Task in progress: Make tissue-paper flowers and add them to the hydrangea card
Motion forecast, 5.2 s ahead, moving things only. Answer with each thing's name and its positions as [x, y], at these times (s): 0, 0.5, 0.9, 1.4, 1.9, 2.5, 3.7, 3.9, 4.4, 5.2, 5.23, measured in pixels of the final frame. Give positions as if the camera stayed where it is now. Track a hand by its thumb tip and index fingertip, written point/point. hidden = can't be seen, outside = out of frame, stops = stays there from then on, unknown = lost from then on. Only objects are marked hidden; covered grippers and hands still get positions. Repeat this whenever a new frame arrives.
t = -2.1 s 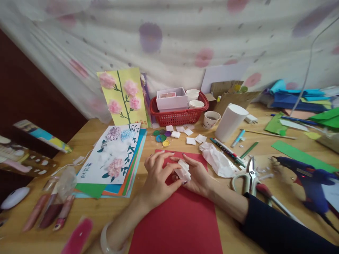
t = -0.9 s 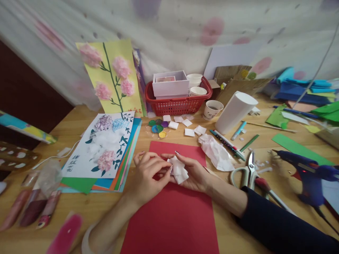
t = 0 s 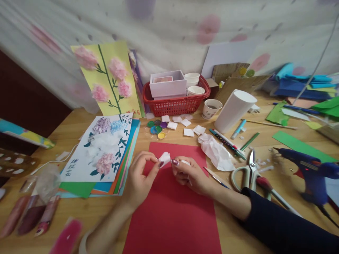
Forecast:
bunch of white tissue squares: [185, 165] [181, 167] stops
small layered white tissue square: [165, 159] [167, 163] [170, 166] [168, 167] [167, 166] [168, 163] stops
left hand: [157, 161]/[156, 165] [167, 169]/[165, 174] [169, 173]/[165, 176] [162, 164]/[165, 169] [161, 164]/[162, 166] [154, 161]/[162, 163] [152, 159]/[158, 161] [159, 165]/[167, 164] [162, 166]/[166, 166] stops
right hand: [173, 160]/[177, 171] [170, 167]/[174, 174] [170, 169]/[175, 177] [169, 168]/[170, 179] [171, 169]/[169, 178] [171, 166]/[170, 175] [172, 165]/[171, 175] [171, 166]/[170, 175] [171, 169]/[173, 178] [170, 165]/[172, 175] [170, 165]/[172, 175]

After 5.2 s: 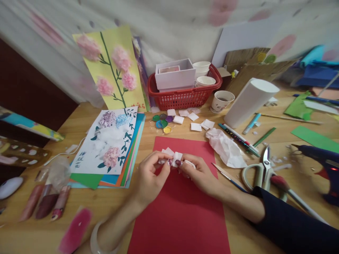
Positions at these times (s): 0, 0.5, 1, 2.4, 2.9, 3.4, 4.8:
left hand: [168, 162]/[171, 160] [161, 150]/[161, 150] [112, 132]/[111, 127] [174, 168]/[168, 169] [169, 162]/[175, 158] [169, 164]/[175, 161] [162, 158]/[165, 156]

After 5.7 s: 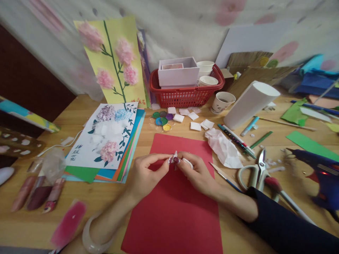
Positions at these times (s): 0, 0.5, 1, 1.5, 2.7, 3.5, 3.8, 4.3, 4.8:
left hand: [167, 161]/[173, 158] [166, 160]/[171, 158] [165, 159]/[171, 158] [156, 150]/[157, 147] [168, 162]/[175, 155] [170, 163]/[167, 164] [171, 163]/[167, 164] [170, 159]/[171, 159] [170, 161]/[172, 161]

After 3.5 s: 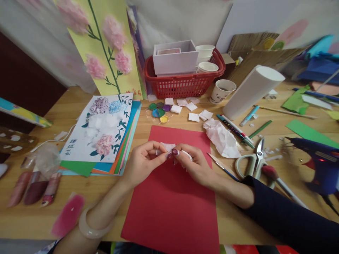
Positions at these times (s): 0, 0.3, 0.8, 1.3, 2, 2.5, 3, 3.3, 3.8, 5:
left hand: [168, 155]/[165, 156] [169, 155]/[165, 155] [167, 150]/[169, 151] [168, 153]/[169, 152] [167, 153]/[170, 153] [166, 155]/[171, 153] [166, 150]/[167, 151] [156, 139]/[154, 140] [151, 137]/[149, 138] unknown
right hand: [174, 151]/[175, 162] [174, 153]/[176, 163] [175, 151]/[174, 162] [174, 152]/[176, 161] [172, 152]/[176, 162] [172, 152]/[174, 161] [170, 152]/[169, 159] [172, 152]/[170, 159] [172, 152]/[170, 159] [185, 134]/[176, 144]

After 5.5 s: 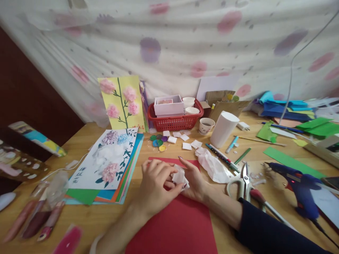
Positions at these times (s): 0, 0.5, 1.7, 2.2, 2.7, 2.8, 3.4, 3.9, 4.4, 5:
bunch of white tissue squares: [181, 179] [180, 179] [177, 183] [179, 176] [177, 173] [177, 174] [176, 174] [178, 171] stops
small layered white tissue square: hidden hidden [165, 172] [155, 168] [162, 177] [161, 178] [163, 181] [163, 173] stops
flat white tissue square: hidden hidden hidden [188, 187] [179, 202] stops
left hand: [179, 185]/[178, 178] [171, 173]/[172, 172] [163, 175]/[166, 169] [159, 168]/[152, 163] [163, 178]/[160, 177] [164, 177]/[160, 177] [166, 185]/[164, 176] [157, 167]/[157, 169] [148, 167]/[159, 168] [160, 173]/[168, 170]
right hand: [177, 157]/[167, 163] [175, 161]/[166, 162] [173, 162]/[160, 168] [168, 170]/[168, 175] [166, 172]/[169, 177] [165, 174]/[168, 178] [164, 177]/[167, 179] [166, 171]/[170, 176] [167, 169]/[171, 174] [167, 168]/[169, 174]

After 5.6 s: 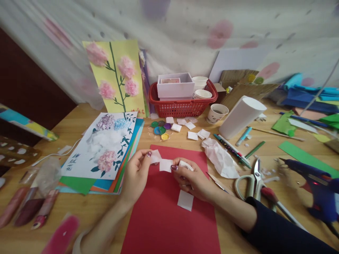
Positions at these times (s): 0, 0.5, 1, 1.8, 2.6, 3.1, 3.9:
small layered white tissue square: [166, 165] [169, 165] [170, 166] [170, 167] [170, 168] [169, 170] [168, 173]
left hand: [151, 154]/[153, 153] [157, 166]/[169, 160] [163, 169]/[175, 162] [163, 169]/[176, 163] [164, 169]/[177, 164] [164, 167]/[173, 168] [165, 167]/[171, 170]
right hand: [172, 167]/[175, 168] [172, 166]/[175, 168] [173, 162]/[176, 169] [173, 163]/[177, 169] [174, 163]/[178, 171] [173, 165]/[175, 171] [170, 170]/[171, 174]

